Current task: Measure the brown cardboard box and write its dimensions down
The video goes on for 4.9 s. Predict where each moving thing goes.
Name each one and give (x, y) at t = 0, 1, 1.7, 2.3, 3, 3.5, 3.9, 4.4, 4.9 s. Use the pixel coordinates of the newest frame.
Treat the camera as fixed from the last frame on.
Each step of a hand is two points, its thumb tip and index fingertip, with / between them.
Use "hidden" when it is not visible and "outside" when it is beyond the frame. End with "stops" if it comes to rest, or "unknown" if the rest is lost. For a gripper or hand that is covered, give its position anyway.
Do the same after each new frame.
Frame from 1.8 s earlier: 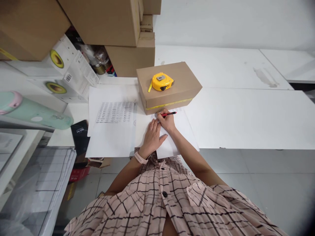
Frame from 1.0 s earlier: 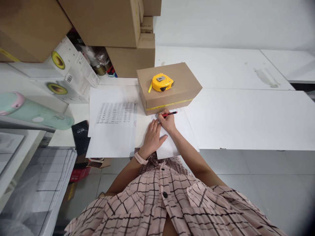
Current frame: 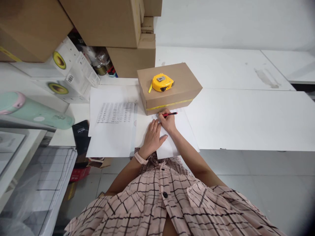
yellow tape measure: (162, 82) (162, 82) (165, 90) (175, 102) (147, 93) (161, 99) (130, 87) stops
red and black pen: (168, 114) (188, 132) (192, 139) stops
left hand: (166, 135)/(162, 123) (164, 123)/(163, 116) (170, 98)/(165, 81) (182, 110)/(171, 85) (151, 90)/(146, 84) (167, 109)/(160, 91) (140, 95)/(133, 85) (137, 90)/(131, 84) (138, 93)/(132, 85)
right hand: (160, 113)/(163, 117) (188, 126)/(183, 122) (191, 131)/(185, 126) (198, 117)/(191, 108) (171, 91)/(167, 88) (173, 95)/(174, 94) (214, 57)/(210, 63) (194, 77)/(195, 80) (192, 77)/(193, 81)

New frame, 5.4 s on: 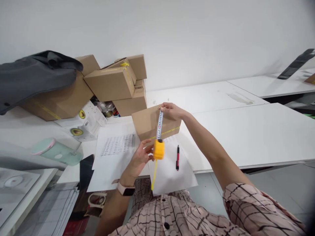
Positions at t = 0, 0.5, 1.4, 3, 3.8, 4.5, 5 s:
yellow tape measure: (159, 149) (161, 133) (148, 143) (168, 129) (171, 136) (173, 162) (176, 162)
left hand: (148, 153)/(149, 140) (165, 136)/(155, 127) (140, 129)/(144, 132) (167, 118)/(169, 122) (168, 124)/(170, 126) (173, 142)/(173, 145) (176, 140)/(176, 145)
right hand: (160, 109)/(161, 110) (156, 108)/(154, 109) (166, 93)/(166, 96) (157, 103)/(155, 102) (157, 106)/(155, 107) stops

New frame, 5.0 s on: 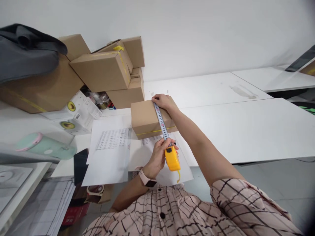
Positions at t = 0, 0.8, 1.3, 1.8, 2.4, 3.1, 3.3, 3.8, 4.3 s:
brown cardboard box with yellow tape: (152, 119) (155, 119) (156, 119) (156, 113) (154, 101) (152, 102) stops
yellow tape measure: (172, 159) (137, 148) (131, 136) (132, 124) (154, 139) (170, 147) (170, 149) (172, 150) (176, 153)
left hand: (173, 137)/(172, 141) (136, 133)/(136, 134) (132, 120)/(132, 122) (134, 109)/(134, 111) (156, 122)/(156, 126) (171, 131)/(170, 136) (172, 132)/(170, 137) (173, 135)/(171, 140) (178, 135)/(178, 140)
right hand: (154, 99)/(152, 100) (183, 111)/(174, 110) (175, 102)/(176, 100) (159, 91)/(162, 97) (155, 76)/(155, 85) (154, 76)/(157, 88) (154, 79)/(157, 88) (153, 85)/(159, 90) (153, 84)/(160, 89)

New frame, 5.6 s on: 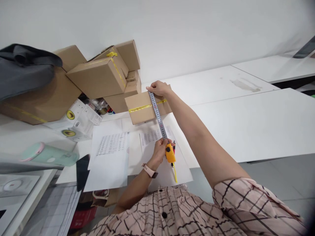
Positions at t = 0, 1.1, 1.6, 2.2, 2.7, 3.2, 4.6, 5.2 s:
brown cardboard box with yellow tape: (148, 106) (149, 113) stops
yellow tape measure: (170, 153) (128, 149) (137, 167) (151, 193) (141, 149) (141, 105) (136, 106) (136, 106)
left hand: (170, 136)/(171, 142) (126, 148)/(131, 149) (144, 154)/(144, 161) (157, 205)/(161, 182) (148, 154)/(138, 136) (146, 108)/(145, 101) (155, 121)/(155, 109) (154, 120)/(155, 109)
right hand: (146, 87)/(154, 92) (155, 113)/(154, 108) (206, 121)/(180, 126) (241, 116)/(223, 127) (166, 141)/(166, 146) (171, 126)/(171, 127) (157, 123)/(160, 125) (157, 121)/(159, 123)

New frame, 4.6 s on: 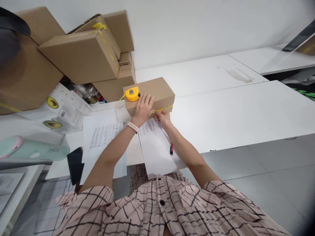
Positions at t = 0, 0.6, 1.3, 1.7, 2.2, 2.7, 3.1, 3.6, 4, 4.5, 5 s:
left hand: (153, 110)/(154, 97) (152, 109)/(154, 97) (151, 108)/(155, 97) (151, 107)/(155, 97) (147, 108)/(154, 98) (152, 123)/(157, 116) (145, 116)/(126, 107) (146, 114)/(131, 104) (145, 113)/(132, 104) (137, 113)/(132, 105) (136, 128)/(133, 119)
right hand: (155, 113)/(158, 115) (155, 111)/(158, 113) (155, 109)/(159, 113) (164, 103)/(172, 98) (171, 106)/(174, 98) (175, 122)/(178, 124) (168, 134)/(172, 133) (163, 115)/(167, 103) (149, 113)/(150, 97) (154, 107)/(150, 97) (172, 117)/(175, 121)

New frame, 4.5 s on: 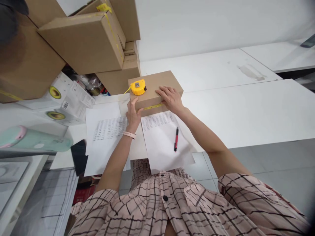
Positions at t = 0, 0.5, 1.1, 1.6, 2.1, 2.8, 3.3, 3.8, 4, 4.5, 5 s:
red and black pen: (176, 139) (176, 139) (175, 132) (163, 127) (159, 125) stops
left hand: (142, 108)/(137, 98) (141, 123)/(138, 113) (164, 145)/(163, 136) (157, 142)/(158, 136) (155, 142)/(156, 137) stops
right hand: (160, 102)/(156, 91) (179, 113)/(182, 117) (176, 135)/(174, 130) (152, 124)/(155, 126) (151, 126)/(156, 128) stops

